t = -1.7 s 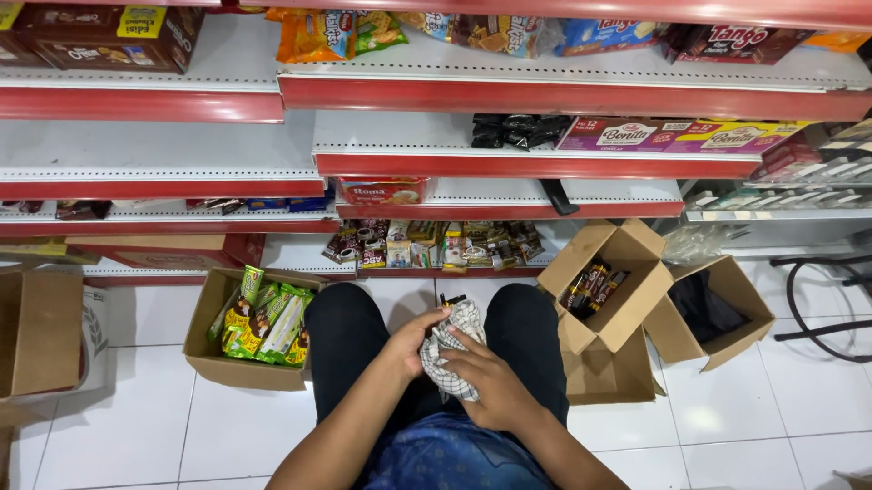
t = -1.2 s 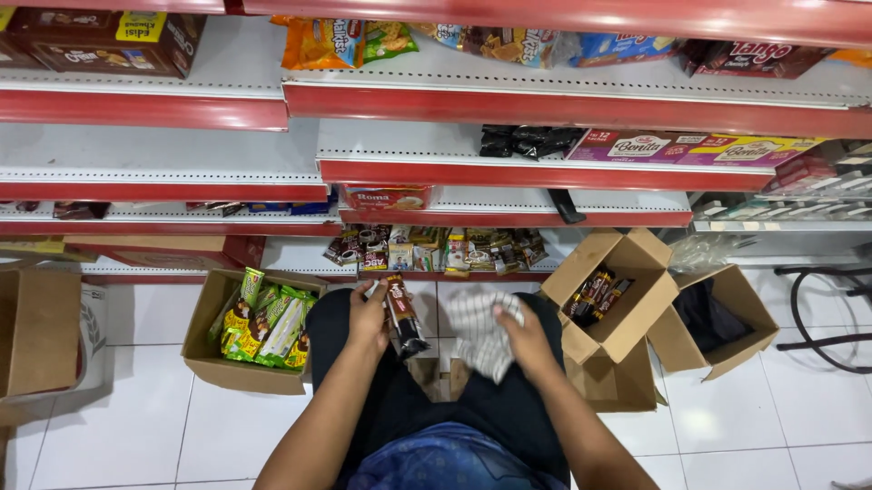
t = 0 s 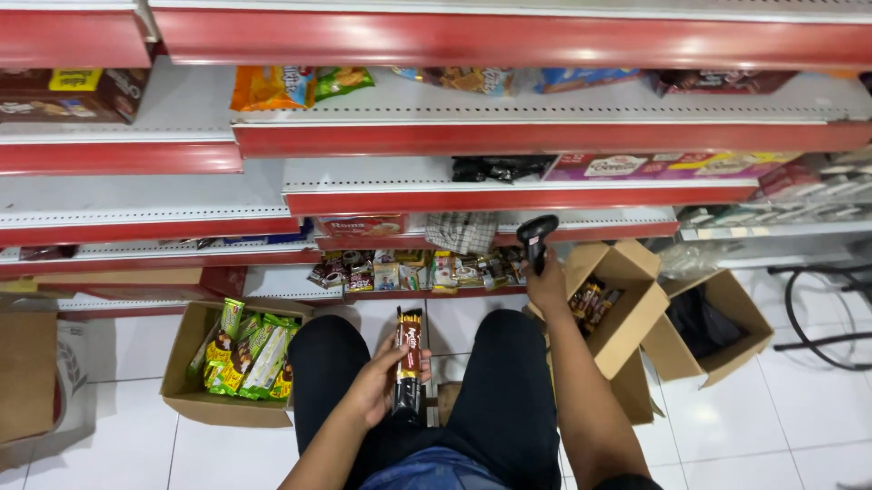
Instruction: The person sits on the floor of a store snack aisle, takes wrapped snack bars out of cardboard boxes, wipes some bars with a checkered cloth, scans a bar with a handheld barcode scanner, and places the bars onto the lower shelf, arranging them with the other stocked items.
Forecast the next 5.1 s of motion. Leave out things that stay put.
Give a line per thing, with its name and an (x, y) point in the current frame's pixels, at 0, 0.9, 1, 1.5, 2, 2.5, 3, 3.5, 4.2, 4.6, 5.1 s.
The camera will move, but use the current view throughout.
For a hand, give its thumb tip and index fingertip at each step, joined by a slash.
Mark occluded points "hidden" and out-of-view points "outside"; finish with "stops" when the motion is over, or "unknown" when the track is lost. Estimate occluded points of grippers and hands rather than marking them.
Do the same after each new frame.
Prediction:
black handheld barcode scanner: (537, 237) (513, 389) (512, 394) (483, 396) (462, 427) (483, 335) (516, 215) (518, 213) stops
brown Apetito snack bar: (409, 362) (437, 357) (438, 356) (425, 356) (405, 352) (406, 359) (404, 348) (405, 338) (406, 340) (451, 322) (427, 286)
left hand: (403, 344)/(408, 329) (436, 360)/(441, 342) (436, 361)/(438, 336) (428, 363)/(424, 325) (404, 332)/(413, 317) (406, 334)/(400, 318) (404, 342)/(424, 333) (421, 350)/(424, 354) (428, 352)/(428, 327) (408, 348)/(405, 304) (413, 315)/(410, 297)
right hand: (528, 264)/(548, 241) (495, 402)/(502, 377) (496, 407)/(503, 381) (488, 413)/(494, 382) (485, 444)/(479, 411) (494, 369)/(493, 335) (524, 226)/(524, 214) (523, 224)/(525, 216) (441, 348)/(441, 323) (494, 286)/(490, 277) (482, 275)/(497, 261)

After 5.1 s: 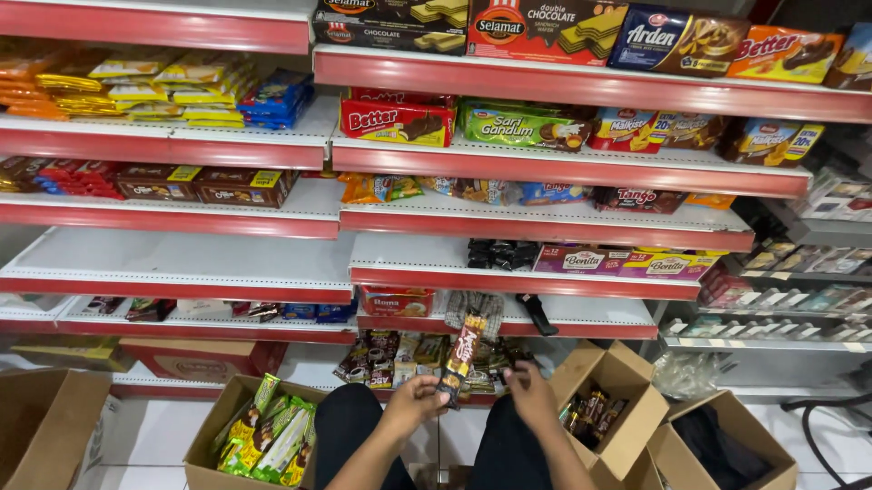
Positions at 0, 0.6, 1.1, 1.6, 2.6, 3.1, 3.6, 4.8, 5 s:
brown Apetito snack bar: (463, 357) (447, 253) (451, 249) (454, 248) (463, 264) stops
brown Apetito snack bar: hidden hidden hidden hidden hidden hidden hidden (448, 422) (423, 450)
left hand: (446, 396)/(443, 383) (452, 263)/(436, 260) (455, 252)/(444, 246) (456, 250)/(448, 248) (486, 323)/(479, 311) (545, 440)/(542, 429) (534, 421)/(531, 425) (448, 397)/(464, 401) (419, 430)/(430, 435)
right hand: (506, 370)/(519, 361) (498, 425)/(516, 402) (494, 422)/(512, 399) (495, 421)/(513, 398) (502, 418)/(517, 400) (570, 438)/(564, 436) (562, 449)/(571, 442) (466, 451)/(466, 446) (475, 357)/(480, 337)

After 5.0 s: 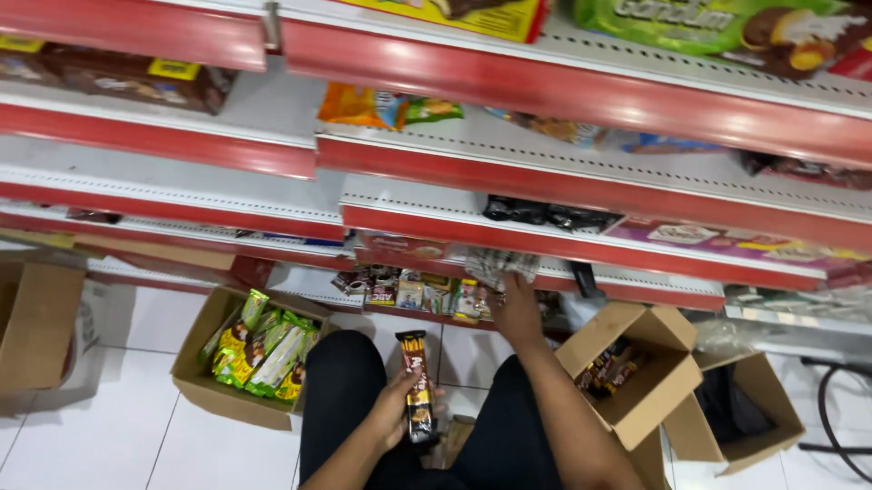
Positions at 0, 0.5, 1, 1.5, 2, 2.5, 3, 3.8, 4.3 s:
checkered cloth: (500, 267) (503, 252) (517, 345) (441, 435) (537, 366) (455, 382) (465, 424) (495, 258) (495, 258)
black handheld barcode scanner: (586, 279) (586, 279) (586, 279) (586, 279) (586, 279) (586, 279) (586, 279) (575, 262) (565, 272)
brown Apetito snack bar: (417, 387) (411, 396) (442, 392) (435, 346) (448, 392) (451, 410) (408, 353) (400, 372) (400, 350)
left hand: (415, 368)/(426, 370) (414, 376)/(425, 373) (427, 369)/(452, 371) (408, 332)/(448, 335) (464, 377)/(463, 362) (409, 344)/(453, 356) (400, 318)/(411, 321) (400, 362)/(411, 355) (400, 332)/(406, 326)
right hand: (488, 293)/(498, 271) (506, 262)/(509, 251) (522, 347)/(525, 328) (452, 451)/(438, 420) (536, 359)/(531, 349) (470, 407)/(445, 379) (488, 409)/(471, 400) (560, 269)/(575, 244) (556, 291)/(576, 278)

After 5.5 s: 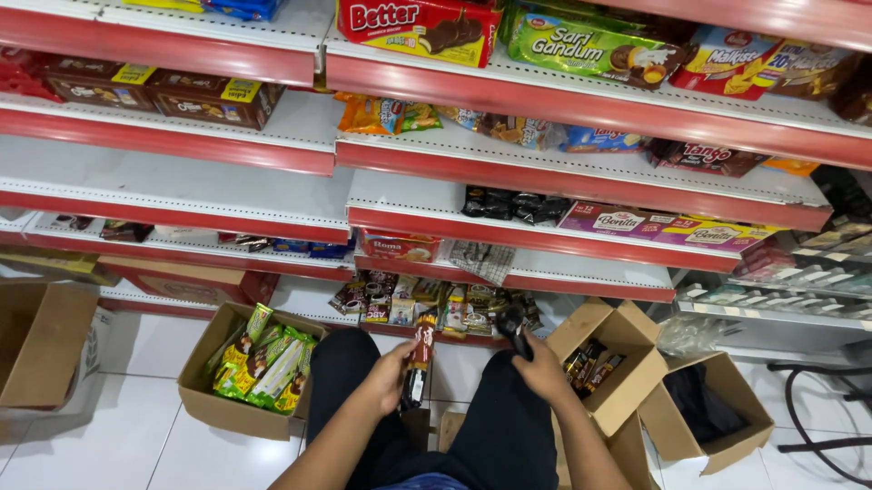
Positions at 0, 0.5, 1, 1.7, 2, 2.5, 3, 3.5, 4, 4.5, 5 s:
black handheld barcode scanner: (515, 329) (543, 269) (564, 278) stops
brown Apetito snack bar: (420, 362) (425, 376) (429, 347) (455, 330) (455, 327) (463, 337) (434, 255) (448, 192) (452, 198) (453, 199) (441, 198)
left hand: (414, 342)/(426, 346) (418, 364)/(426, 364) (416, 344)/(440, 345) (413, 320)/(418, 316) (442, 335)/(432, 312) (423, 325)/(419, 302) (421, 280)/(417, 284) (468, 184)/(457, 178) (475, 192)/(464, 190) (478, 186)/(460, 186) (444, 182)/(435, 179)
right hand: (512, 355)/(520, 326) (538, 278)/(541, 272) (512, 281)/(519, 275) (490, 359)/(484, 348) (484, 358)/(479, 348) (502, 329)/(506, 314) (510, 347)/(529, 332) (494, 376)/(508, 355) stops

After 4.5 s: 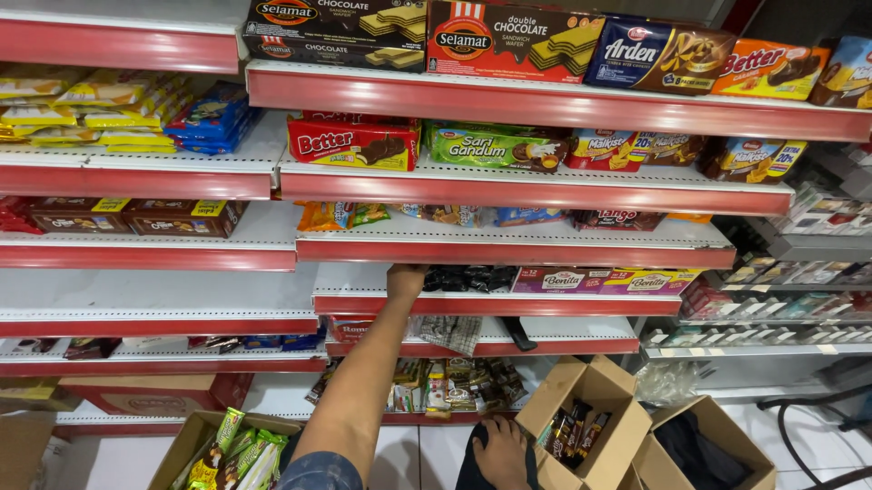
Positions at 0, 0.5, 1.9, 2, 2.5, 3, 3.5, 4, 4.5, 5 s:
checkered cloth: (451, 333) (451, 333) (451, 333) (451, 333) (451, 333) (451, 333) (451, 333) (451, 333) (471, 337) (475, 394)
brown Apetito snack bar: hidden hidden hidden hidden hidden (567, 457) (599, 430) (429, 445) (414, 459) (414, 462)
left hand: (432, 256)/(418, 259) (401, 257)/(393, 255) (503, 435)/(491, 400) (526, 448)/(521, 419) (538, 438)/(531, 435) (540, 439)/(534, 441) (553, 430)/(546, 428) (424, 427)/(439, 432) (407, 442)/(423, 446) (403, 447)/(420, 442)
right hand: (475, 440)/(485, 420) (476, 437)/(486, 418) (542, 435)/(543, 431) (561, 439)/(561, 432) (560, 457)/(563, 447) (554, 467)/(553, 460) (586, 433)/(598, 426) (469, 402)/(477, 389) (472, 354)/(464, 339) (492, 391)/(486, 382)

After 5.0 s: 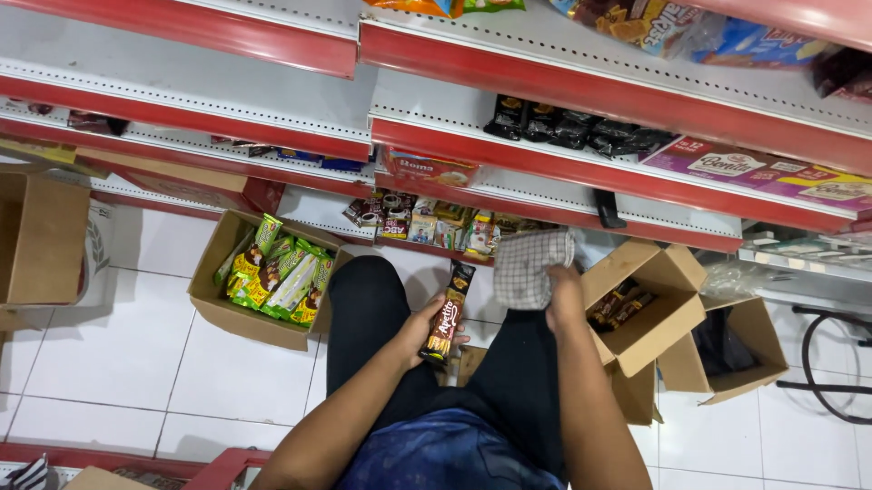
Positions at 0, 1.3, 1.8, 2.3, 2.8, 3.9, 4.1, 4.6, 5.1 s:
checkered cloth: (530, 267) (554, 295) (462, 341) (555, 256) (512, 191) stops
black handheld barcode scanner: (609, 210) (609, 210) (609, 210) (609, 210) (601, 211) (496, 326) (492, 319) (569, 257) (596, 187)
brown Apetito snack bar: (448, 313) (457, 325) (453, 286) (429, 299) (431, 309) (440, 255) (444, 263) (434, 287) (453, 285)
left hand: (440, 298)/(457, 295) (471, 310)/(469, 297) (400, 264)/(461, 275) (414, 270)/(438, 282) (423, 284)/(440, 297) (445, 279)/(442, 255) (448, 281)/(435, 251) (452, 282)/(439, 275) (453, 288)/(457, 268)
right hand: (550, 266)/(543, 252) (550, 298)/(553, 278) (472, 369)/(449, 342) (557, 237)/(561, 233) (568, 178)/(578, 174) (502, 364)/(500, 324) (501, 347)/(507, 321) (556, 268)/(551, 273) (589, 190)/(616, 173)

